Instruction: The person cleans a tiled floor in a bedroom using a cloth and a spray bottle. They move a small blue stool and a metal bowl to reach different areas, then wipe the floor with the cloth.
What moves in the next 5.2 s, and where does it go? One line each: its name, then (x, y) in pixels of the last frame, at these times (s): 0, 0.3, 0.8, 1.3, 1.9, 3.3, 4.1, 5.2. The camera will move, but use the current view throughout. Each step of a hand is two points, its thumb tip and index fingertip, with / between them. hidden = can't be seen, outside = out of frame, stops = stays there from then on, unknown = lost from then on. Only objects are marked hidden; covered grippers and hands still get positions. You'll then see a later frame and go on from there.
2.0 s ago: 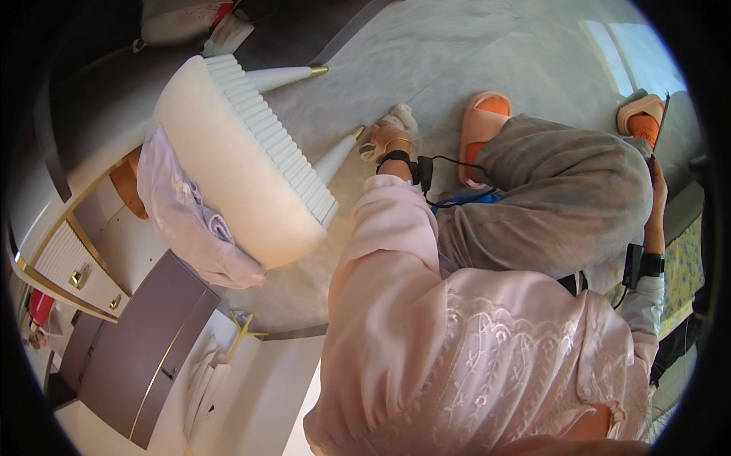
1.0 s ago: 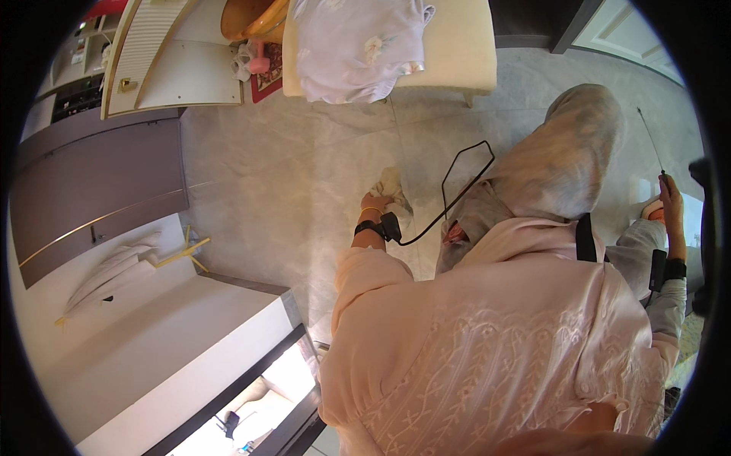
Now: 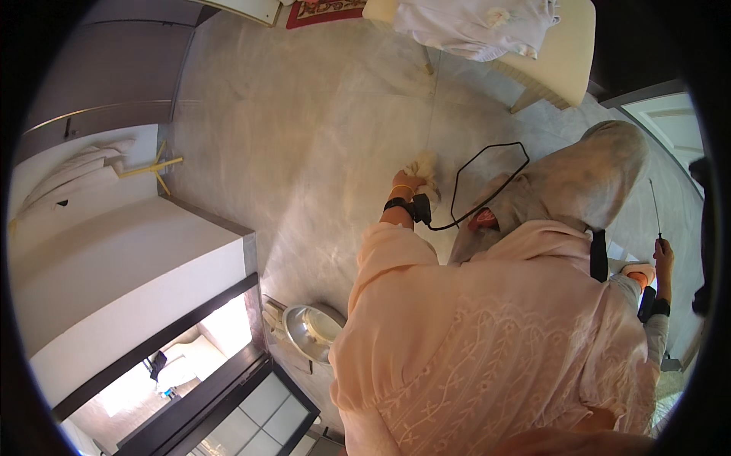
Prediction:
crumpled off-white cleaning cloth: (425, 173) (423, 179) (426, 167) (442, 145) (503, 124) (665, 127) (677, 171) (667, 261)
thin black crevice brush: (657, 212) (657, 210) (654, 220) (682, 277) (669, 328) (660, 335) (654, 328) (646, 331)
left hand: (426, 181)/(411, 174) (424, 186)/(409, 180) (425, 176)/(410, 170) (436, 158)/(422, 141) (488, 133)/(491, 119) (671, 129)/(673, 112) (689, 166)/(686, 168) (682, 255)/(679, 255)
right hand: (658, 241)/(657, 241) (658, 238)/(657, 239) (655, 246)/(654, 247) (668, 302)/(666, 302) (653, 339)/(650, 335) (643, 344)/(642, 342) (638, 341)/(636, 339) (629, 348)/(628, 346)

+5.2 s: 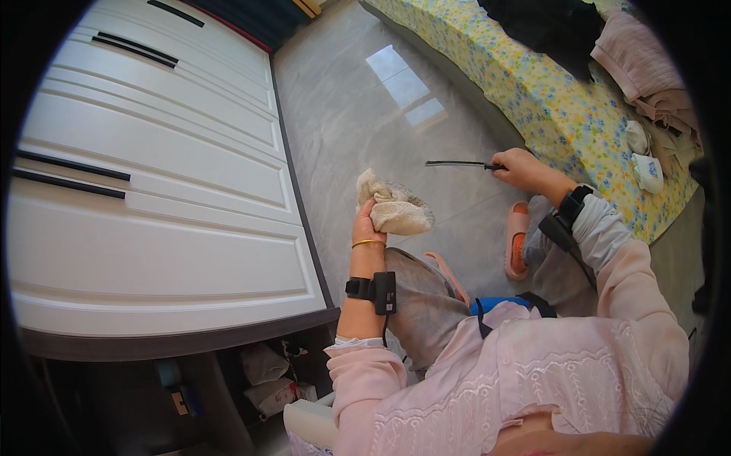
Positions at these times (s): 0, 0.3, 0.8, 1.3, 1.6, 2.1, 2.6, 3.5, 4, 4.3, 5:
crumpled off-white cleaning cloth: (393, 206) (392, 204) (391, 204) (388, 207) (388, 208) (373, 219) (374, 215) stops
thin black crevice brush: (464, 163) (464, 159) (464, 160) (464, 162) (464, 162) (458, 152) stops
left hand: (369, 197)/(373, 191) (371, 195)/(374, 190) (369, 195)/(373, 190) (367, 197)/(370, 192) (366, 198)/(369, 192) (352, 210)/(355, 205) (355, 206)/(358, 202) stops
right hand: (496, 173)/(496, 168) (497, 169)/(498, 165) (498, 170)/(498, 165) (498, 170)/(498, 167) (498, 170)/(497, 166) (491, 164)/(495, 163) stops

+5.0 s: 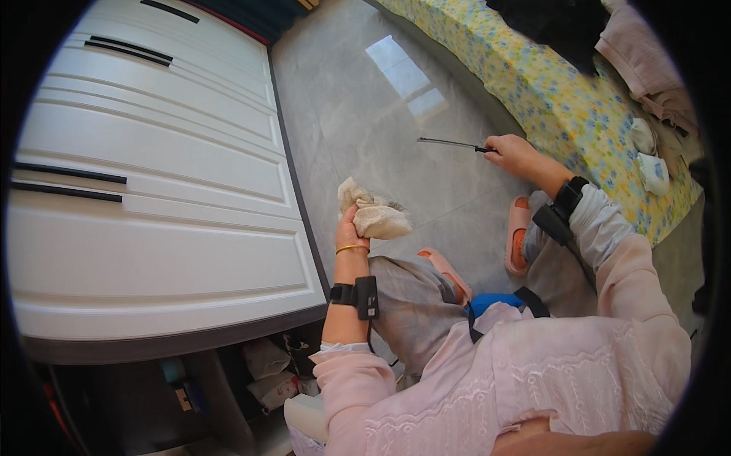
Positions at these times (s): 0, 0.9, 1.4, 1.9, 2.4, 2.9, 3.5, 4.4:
crumpled off-white cleaning cloth: (375, 212) (388, 233) (357, 313) (383, 347) (402, 394) (383, 405) (391, 410) (379, 411)
thin black crevice brush: (455, 142) (449, 175) (464, 187) (496, 206) (505, 239) (476, 311) (478, 330) (422, 188)
small blue stool with wooden legs: (495, 302) (495, 302) (495, 302) (495, 302) (495, 302) (492, 313) (488, 315) (403, 199)
left hand: (353, 203)/(358, 198) (367, 230)/(376, 229) (341, 312)/(348, 310) (368, 347)/(371, 346) (396, 400)/(396, 399) (369, 412)/(368, 407) (376, 417)/(376, 412) (364, 417)/(364, 413)
right hand: (487, 155)/(490, 152) (478, 179)/(480, 184) (486, 197)/(490, 205) (518, 213)/(519, 219) (531, 243)/(531, 246) (496, 326)/(498, 312) (506, 338)/(507, 332) (440, 219)/(447, 215)

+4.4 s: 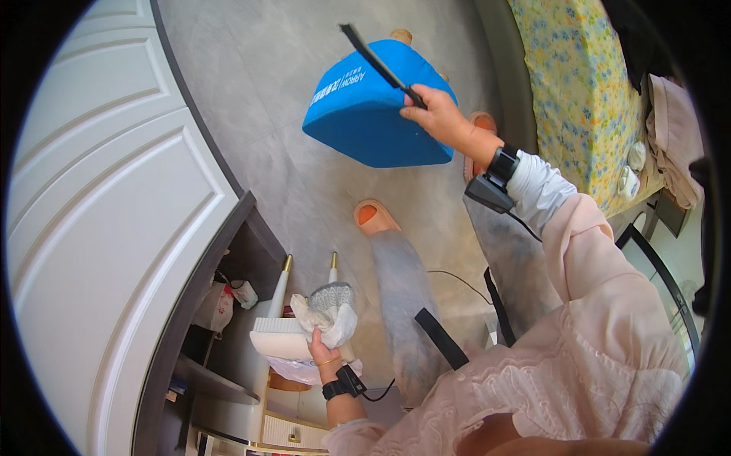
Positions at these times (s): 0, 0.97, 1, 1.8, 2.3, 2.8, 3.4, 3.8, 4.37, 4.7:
crumpled off-white cleaning cloth: (327, 315) (249, 258) (242, 252) (213, 185) (157, 123) (151, 126) (147, 127) (122, 94) (134, 29) (224, 45)
thin black crevice brush: (380, 66) (339, 2) outside outside outside outside outside outside (345, 132) (402, 328)
small blue stool with wooden legs: (383, 108) outside outside outside outside outside outside outside (316, 241) (357, 409)
left hand: (317, 327)/(312, 318) (234, 276)/(239, 266) (228, 273)/(234, 262) (176, 204)/(186, 201) (130, 135)/(138, 134) (128, 131)/(137, 131) (120, 129)/(130, 129) (95, 93)/(107, 94) (101, 54)/(127, 21) (191, 42)/(235, 22)
right hand: (403, 114)/(412, 110) (372, 19)/(374, 14) (370, 15)/(373, 10) outside (373, 2)/(372, 12) (369, 12)/(366, 14) (352, 1)/outside (305, 7)/(300, 6) (283, 174)/(268, 166) (353, 335)/(341, 331)

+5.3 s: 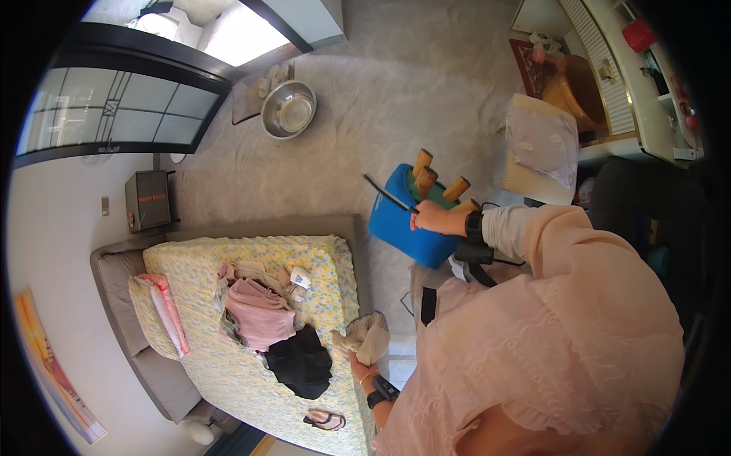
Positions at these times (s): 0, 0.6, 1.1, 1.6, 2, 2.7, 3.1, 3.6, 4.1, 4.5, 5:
crumpled off-white cleaning cloth: (364, 337) (336, 282) (350, 273) (367, 268) (355, 254) (356, 251) (357, 243) (377, 235) (388, 237) (392, 201) (420, 151)
thin black crevice brush: (389, 196) (395, 154) (409, 147) (403, 142) (394, 143) (390, 152) (395, 159) (419, 195) (430, 186) (413, 137) (418, 107)
small blue stool with wooden legs: (420, 217) (406, 175) (416, 164) (411, 151) (394, 151) (386, 163) (388, 165) (419, 183) (439, 183) (427, 160) (423, 148)
left hand: (362, 351)/(356, 344) (318, 281)/(323, 277) (332, 266)/(337, 262) (344, 260)/(349, 255) (327, 252)/(332, 248) (327, 248)/(334, 245) (332, 235)/(338, 232) (356, 221)/(362, 219) (371, 226)/(376, 223) (373, 185)/(379, 182) (416, 139)/(415, 141)
right hand: (415, 221)/(414, 229) (407, 175)/(406, 174) (418, 164)/(426, 167) (418, 155)/(427, 154) (408, 151)/(416, 150) (404, 162)/(412, 160) (408, 166)/(414, 165) (432, 198)/(436, 198) (444, 184)/(447, 184) (421, 144)/(422, 146) (418, 119)/(416, 121)

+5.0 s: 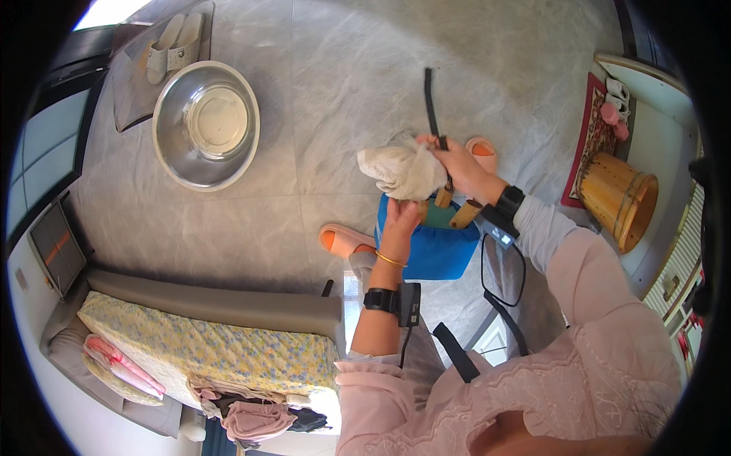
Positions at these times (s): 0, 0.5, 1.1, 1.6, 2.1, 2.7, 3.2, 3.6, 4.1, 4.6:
crumpled off-white cleaning cloth: (402, 169) (382, 120) stops
thin black crevice brush: (433, 112) (467, 166) (466, 202) (446, 210) (459, 198) (413, 202) (413, 147) (390, 106) (395, 94) (393, 96)
small blue stool with wooden legs: (428, 236) (427, 233) (424, 236) (448, 259) (451, 267) (420, 237) (407, 243) stops
left hand: (418, 206)/(407, 188) (439, 242)/(440, 232) (453, 253)/(445, 247) (460, 276)/(451, 277) (433, 247)/(427, 253) (390, 237)/(384, 225) (243, 430)/(251, 426) outside outside outside
right hand: (429, 146)/(419, 141) (470, 192)/(466, 194) (475, 220)/(482, 226) (460, 229)/(461, 220) (464, 219)/(467, 225) (432, 210)/(430, 201) (433, 167)/(442, 165) (411, 121)/(415, 120) (421, 117)/(421, 117) (420, 119)/(423, 115)

